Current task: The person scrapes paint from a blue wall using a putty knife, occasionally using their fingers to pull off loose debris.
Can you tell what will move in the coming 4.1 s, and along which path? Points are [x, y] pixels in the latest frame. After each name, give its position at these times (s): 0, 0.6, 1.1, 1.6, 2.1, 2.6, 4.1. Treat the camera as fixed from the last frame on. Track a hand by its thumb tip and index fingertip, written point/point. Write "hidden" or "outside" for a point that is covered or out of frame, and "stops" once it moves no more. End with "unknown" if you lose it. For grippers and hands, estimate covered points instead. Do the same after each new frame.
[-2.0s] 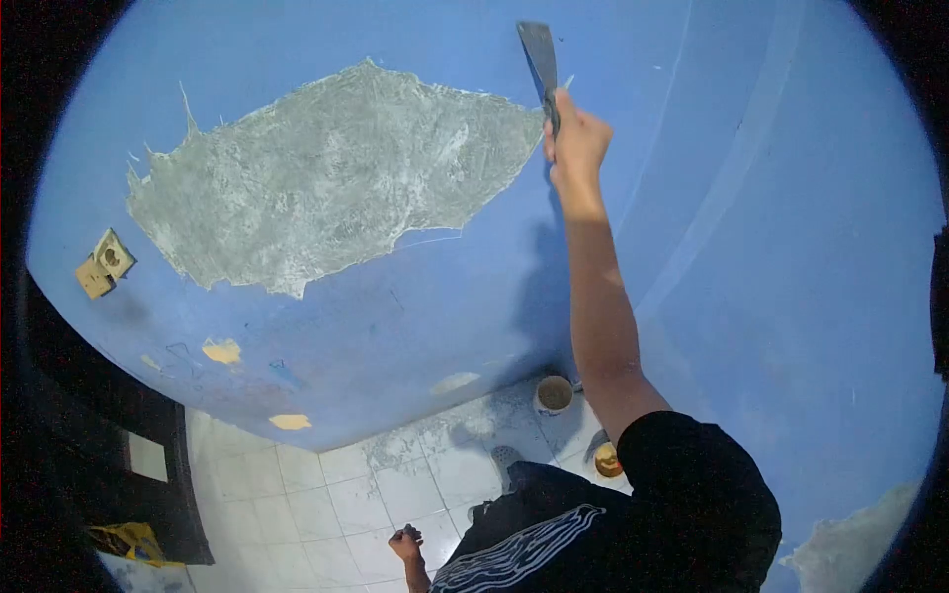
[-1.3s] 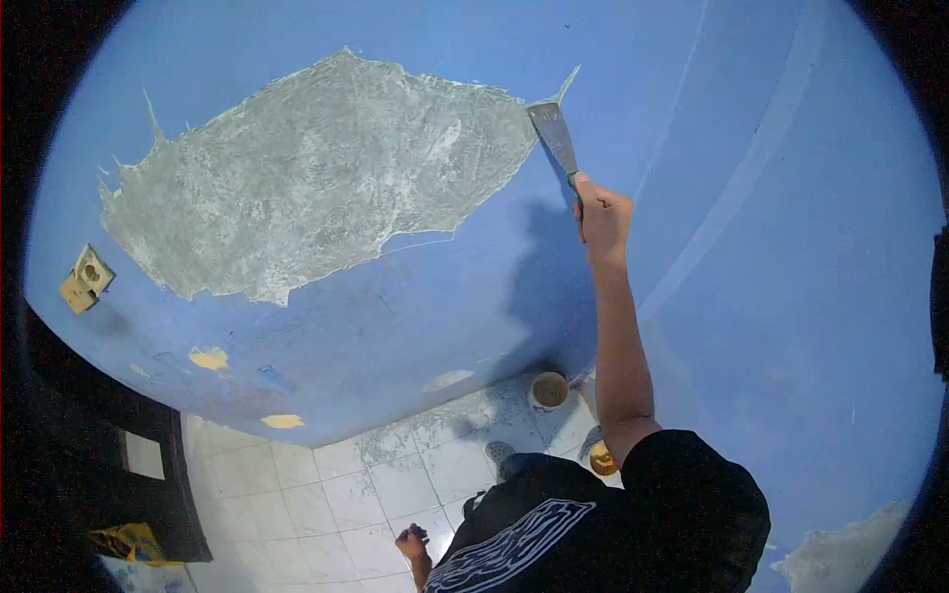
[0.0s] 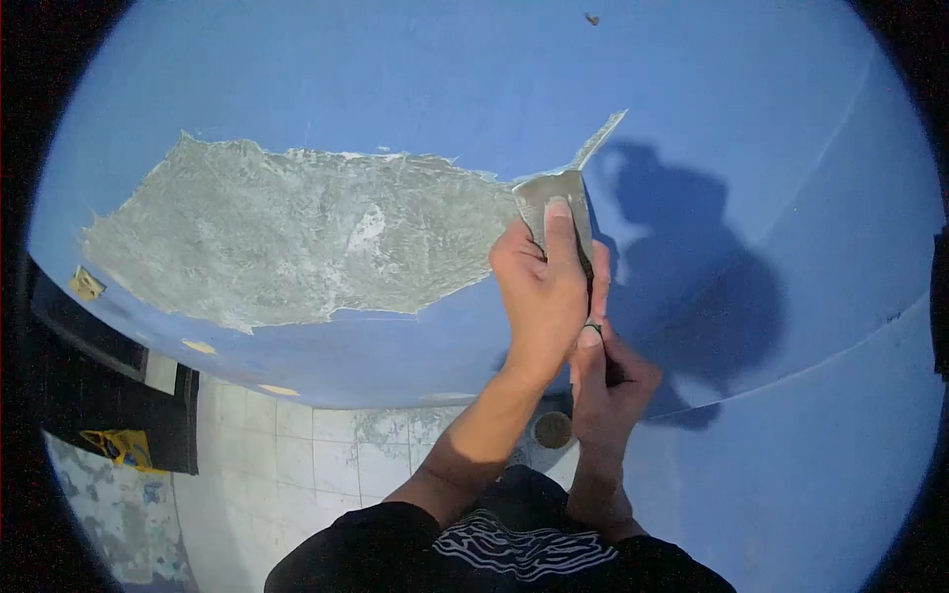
metal putty knife with dark handle: [581, 259] [576, 275] [589, 250] [576, 250] [575, 259] [560, 256] [523, 269]
left hand: [560, 202]/[581, 238] [552, 202]/[595, 222] [562, 180]/[606, 225] [551, 189]/[590, 233] [560, 184]/[593, 224] [540, 191]/[574, 235] [531, 190]/[548, 237]
right hand: [582, 335]/[572, 322] [576, 339]/[573, 321] [607, 330]/[609, 312] [591, 342]/[592, 326] [597, 334]/[599, 315] [579, 339]/[579, 323] [527, 339]/[525, 317]

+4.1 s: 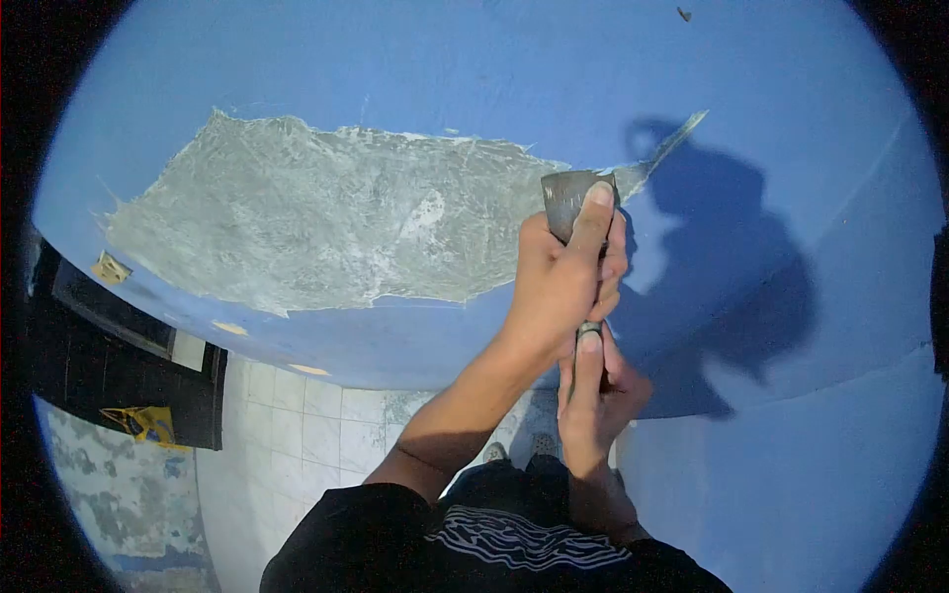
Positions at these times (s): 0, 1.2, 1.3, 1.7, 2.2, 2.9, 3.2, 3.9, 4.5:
metal putty knife with dark handle: [589, 267] [577, 263] [581, 262] [556, 267] [573, 291] [555, 278] [550, 287] [565, 282] [512, 298]
left hand: [606, 186]/[620, 236] [585, 191]/[601, 239] [585, 188]/[605, 235] [586, 188]/[590, 246] [557, 222]/[588, 266] [570, 204]/[577, 269] [562, 212]/[571, 276] [577, 209]/[586, 262] [566, 204]/[539, 240]
right hand: [586, 338]/[583, 314] [582, 346]/[563, 341] [589, 348]/[577, 336] [547, 345]/[545, 331] [566, 350]/[543, 371] [550, 350]/[529, 360] [544, 344]/[520, 340] [552, 340]/[545, 330] [505, 338]/[480, 347]

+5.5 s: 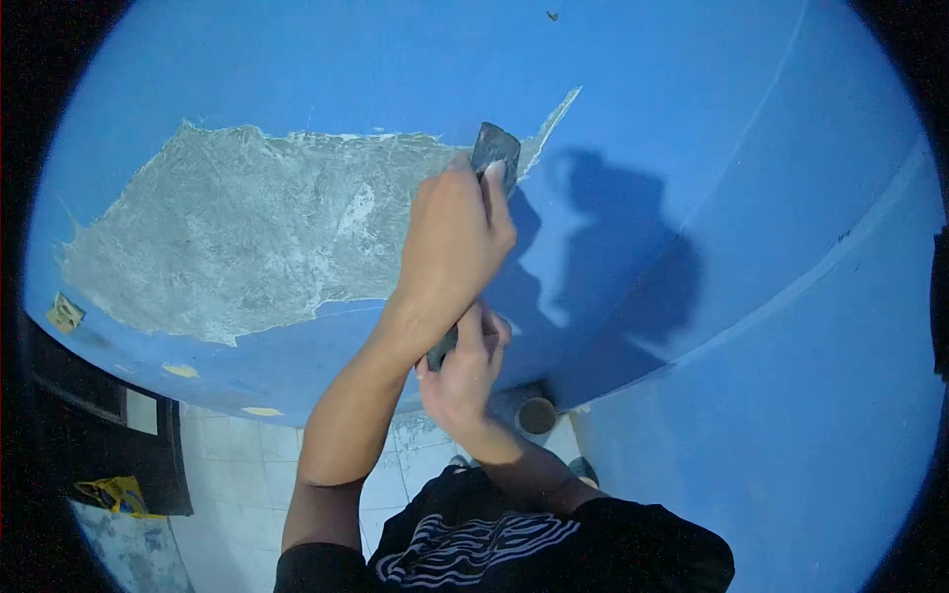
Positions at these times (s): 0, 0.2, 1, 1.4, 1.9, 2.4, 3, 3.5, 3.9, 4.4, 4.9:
metal putty knife with dark handle: [472, 249] [492, 242] [527, 253] [519, 242] [512, 243] [532, 247] [539, 244] [550, 232] [548, 239] [538, 246] [547, 293]
left hand: [509, 164]/[488, 185] [520, 162]/[500, 180] [509, 177]/[533, 210] [500, 165]/[529, 210] [505, 161]/[532, 210] [519, 163]/[537, 203] [524, 158]/[546, 200] [524, 153]/[549, 193] [520, 141]/[546, 194] [541, 167]/[565, 208] [524, 319]/[486, 219]
right hand: [479, 285]/[462, 297] [491, 281]/[474, 296] [535, 307]/[512, 303] [517, 302]/[497, 299] [515, 302]/[509, 279] [543, 298]/[557, 271] [629, 319]/[619, 293] [636, 305]/[626, 290] [628, 290]/[617, 285] [591, 292]/[585, 287] [557, 296]/[570, 261]

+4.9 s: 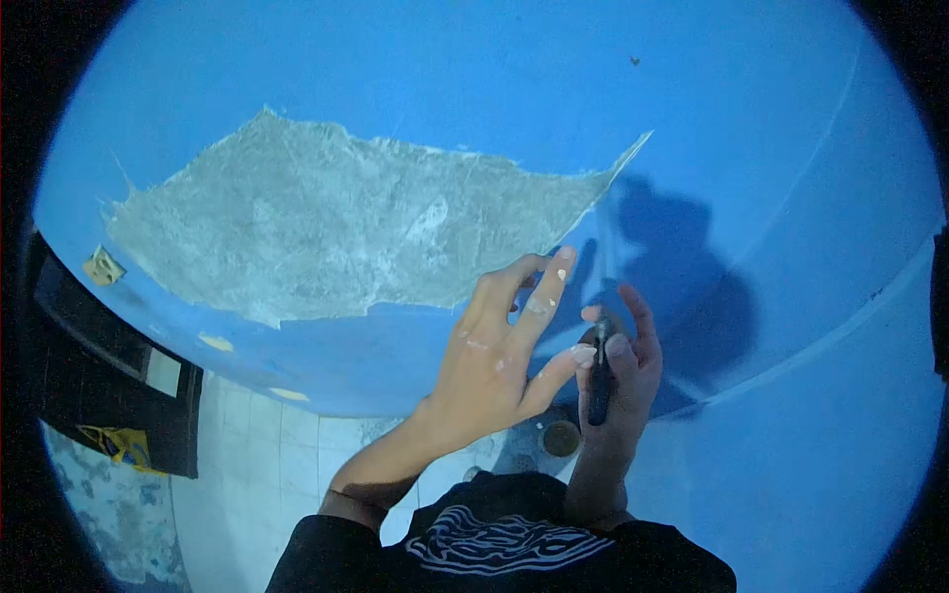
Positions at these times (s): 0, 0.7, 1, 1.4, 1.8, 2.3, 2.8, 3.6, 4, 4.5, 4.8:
metal putty knife with dark handle: [603, 323] [667, 398] [664, 426] [660, 445] [661, 447] [668, 413] [670, 384] [638, 321] [575, 291] [547, 278] [538, 286]
left hand: [581, 345]/[559, 249] [553, 431]/[577, 363] [547, 453]/[577, 393] [541, 464]/[565, 398] [544, 456]/[570, 393] [544, 434]/[569, 373] [549, 423]/[570, 361] [532, 385]/[546, 351] [549, 354]/[542, 316] [548, 323]/[537, 278] [539, 319]/[526, 276]
right hand: [611, 327]/[625, 295] [521, 419]/[601, 403] [540, 418]/[608, 428] [549, 422]/[598, 444] [524, 451]/[595, 447] [540, 417]/[589, 421] [569, 383]/[614, 387] [599, 333]/[589, 349] [570, 297]/[555, 307] [572, 219]/[571, 234] [541, 240]/[555, 240]

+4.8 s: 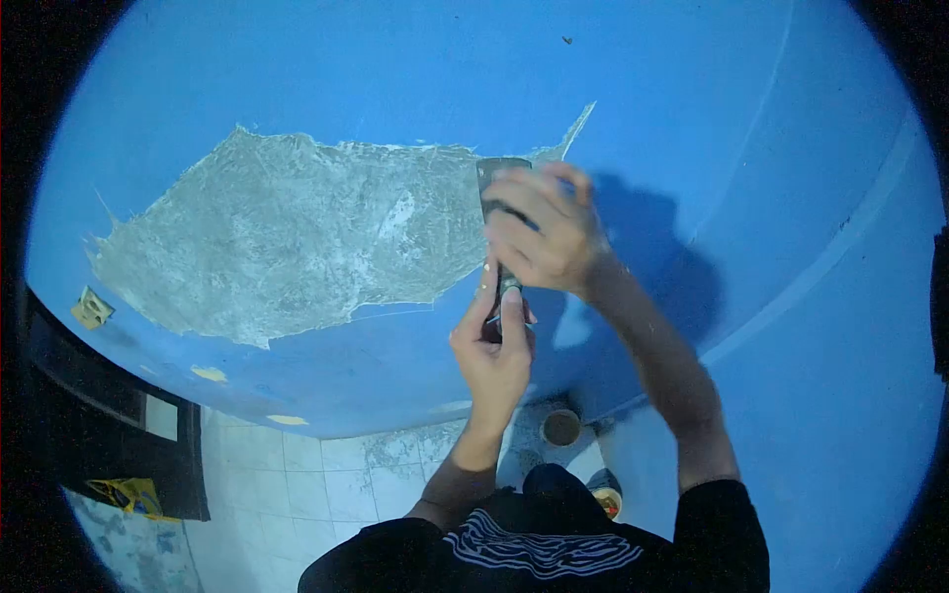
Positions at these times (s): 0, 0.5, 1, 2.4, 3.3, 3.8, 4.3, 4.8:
metal putty knife with dark handle: [507, 259] [508, 268] [520, 260] [526, 252] [532, 244] [540, 244] [516, 241] [535, 261]
left hand: [513, 292]/[495, 255] [515, 305]/[497, 272] [516, 299]/[509, 279] [519, 290]/[513, 289] [528, 285]/[529, 294] [532, 287]/[531, 289] [510, 274]/[504, 279] [526, 296]/[519, 274]
right hand: [503, 215]/[516, 213] [473, 260]/[501, 246] [457, 282]/[512, 256] [459, 266]/[506, 243] [471, 264]/[515, 242] [474, 266]/[525, 237] [454, 254]/[507, 227] [469, 264]/[524, 234]

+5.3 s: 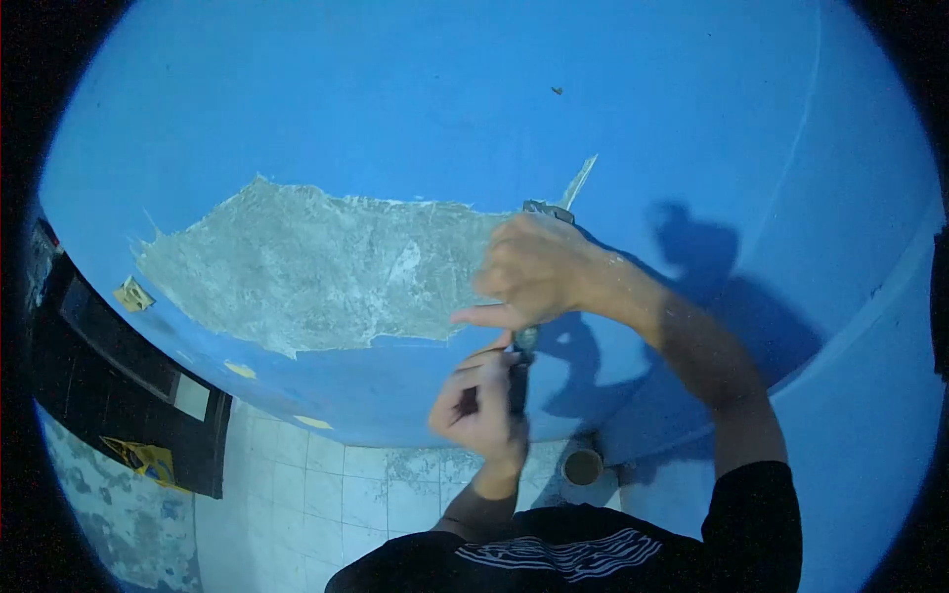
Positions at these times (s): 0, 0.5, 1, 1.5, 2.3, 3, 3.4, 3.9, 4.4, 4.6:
metal putty knife with dark handle: [532, 307] [524, 305] [515, 302] [539, 281] [538, 321] [576, 310] [574, 303] [578, 298] [575, 299] [568, 295]
left hand: [474, 361]/[488, 369] [455, 388]/[439, 338] [458, 401]/[422, 356] [498, 339]/[478, 314] [536, 326]/[550, 340] [559, 246]/[545, 247] [622, 321]/[575, 291] [618, 305]/[579, 282] [602, 308]/[575, 284] [599, 297]/[579, 276]
right hand: [467, 315]/[523, 290] [462, 307]/[518, 286] [459, 302]/[514, 287] [472, 285]/[526, 265] [559, 385]/[540, 395] [579, 349]/[562, 370] [579, 344]/[564, 361] [583, 341]/[565, 358] [580, 346]/[565, 358] [577, 337]/[564, 345]

